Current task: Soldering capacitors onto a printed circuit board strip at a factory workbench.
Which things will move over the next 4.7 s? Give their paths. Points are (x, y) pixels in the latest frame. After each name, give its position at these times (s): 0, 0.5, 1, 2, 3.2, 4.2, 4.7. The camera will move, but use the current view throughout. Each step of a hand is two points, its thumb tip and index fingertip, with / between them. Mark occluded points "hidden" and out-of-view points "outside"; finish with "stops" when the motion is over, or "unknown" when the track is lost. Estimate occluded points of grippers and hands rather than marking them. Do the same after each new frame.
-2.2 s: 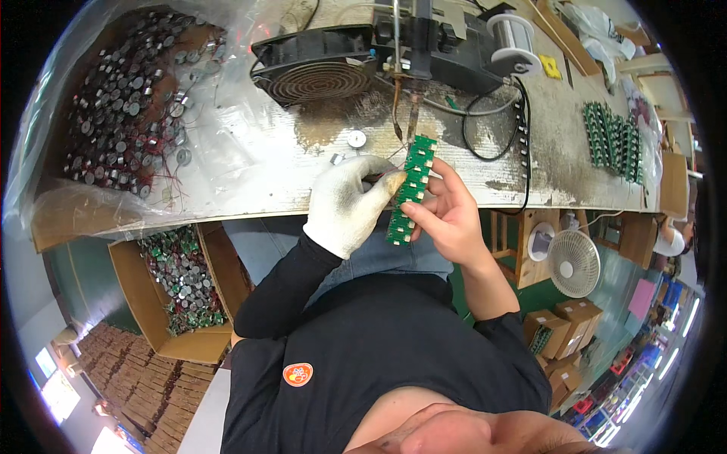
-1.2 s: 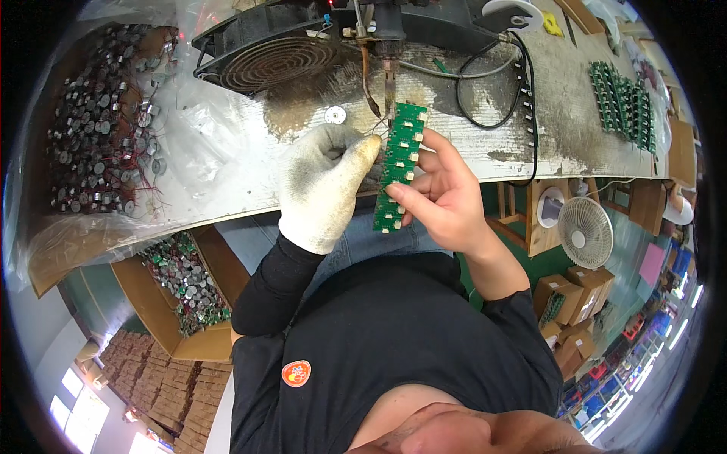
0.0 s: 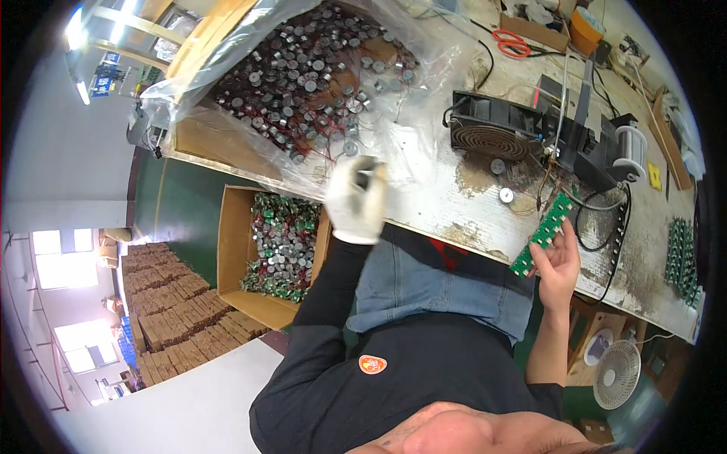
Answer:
green circuit board strip: (543, 234) (543, 232) (540, 233) (527, 236) (528, 237) (528, 237) (544, 226)
left hand: (384, 170)/(374, 160) (369, 162)/(363, 156) (408, 171)/(400, 164) (514, 221)/(511, 222) (514, 223)/(511, 225) (509, 231)/(501, 215) (388, 167)/(379, 157)
right hand: (536, 247)/(559, 214) (535, 245)/(557, 212) (529, 250)/(555, 212) (517, 260)/(544, 216) (518, 261)/(543, 218) (518, 259)/(546, 218) (536, 242)/(559, 209)

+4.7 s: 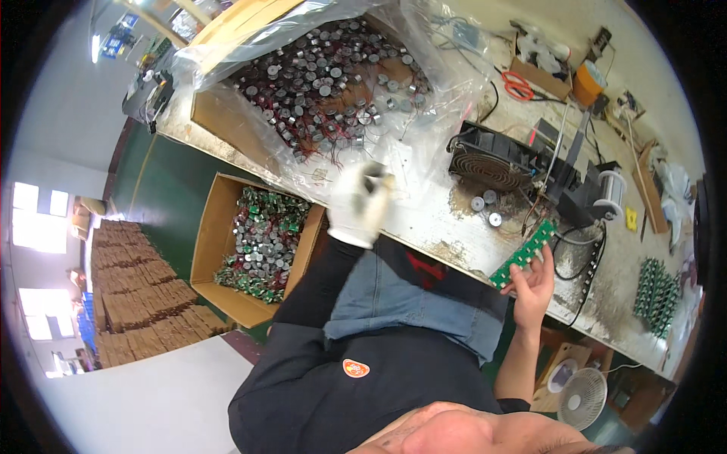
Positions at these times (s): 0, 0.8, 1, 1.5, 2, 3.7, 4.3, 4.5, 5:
left hand: (388, 181)/(381, 170) (372, 136)/(364, 132) (383, 163)/(376, 155) (439, 208)/(440, 203) (492, 245)/(490, 244) (501, 249)/(496, 249) (501, 248)/(496, 250) (497, 248)/(492, 250) (376, 154)/(368, 148)
right hand: (515, 267)/(539, 240) (511, 264)/(538, 238) (512, 265)/(539, 237) (501, 273)/(539, 238) (499, 283)/(530, 242) (501, 280)/(531, 241) (501, 281)/(532, 243) (499, 279)/(529, 241) (508, 274)/(536, 241)

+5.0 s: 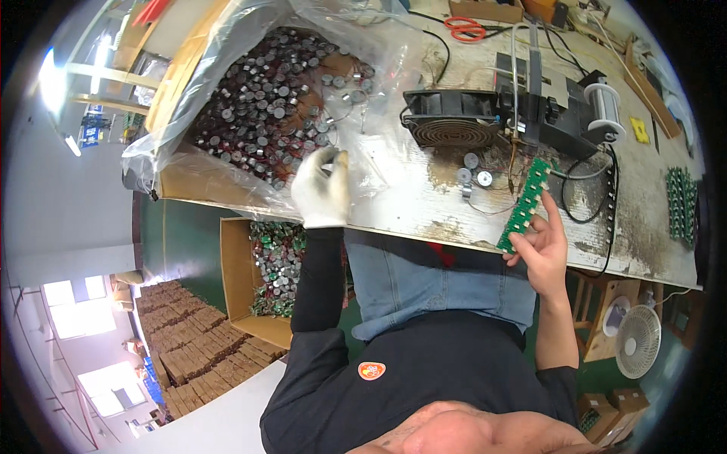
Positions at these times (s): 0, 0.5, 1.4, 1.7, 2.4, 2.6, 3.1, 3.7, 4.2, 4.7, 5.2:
green circuit board strip: (525, 205) (522, 203) (518, 204) (519, 202) (521, 194) (523, 191) (522, 196) (520, 198) (519, 196) (529, 192) (524, 183)
left hand: (341, 157)/(333, 153) (341, 106)/(335, 103) (456, 206)/(457, 201) (482, 212)/(482, 213) (492, 204)/(489, 200) (494, 203)/(490, 200) (494, 208)/(492, 201) (494, 212)/(494, 206) (493, 211)/(493, 204) (468, 226)/(465, 198) (320, 183)/(323, 170)
right hand: (515, 235)/(538, 190) (512, 233)/(537, 188) (509, 239)/(532, 189) (511, 239)/(531, 187) (511, 232)/(531, 185) (513, 229)/(533, 182) (511, 234)/(533, 187) (510, 236)/(531, 187) (509, 234)/(531, 187) (516, 224)/(539, 186) (516, 211)/(533, 173)

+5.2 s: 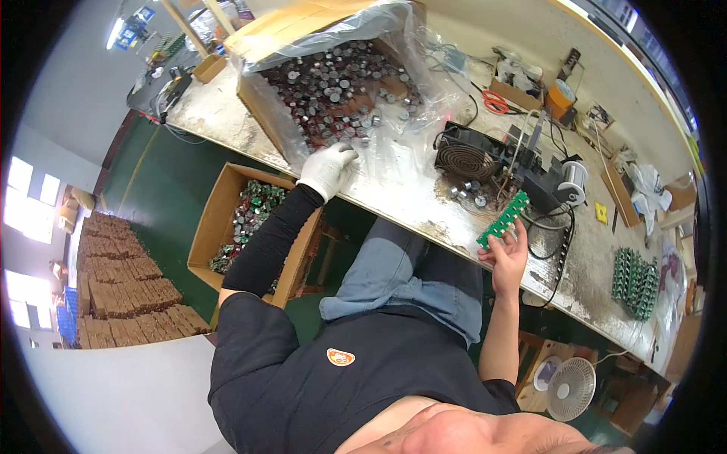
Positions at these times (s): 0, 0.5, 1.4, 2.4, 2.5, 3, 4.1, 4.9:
left hand: (347, 165)/(355, 156) (385, 181)/(386, 175) (476, 229)/(475, 231) stops

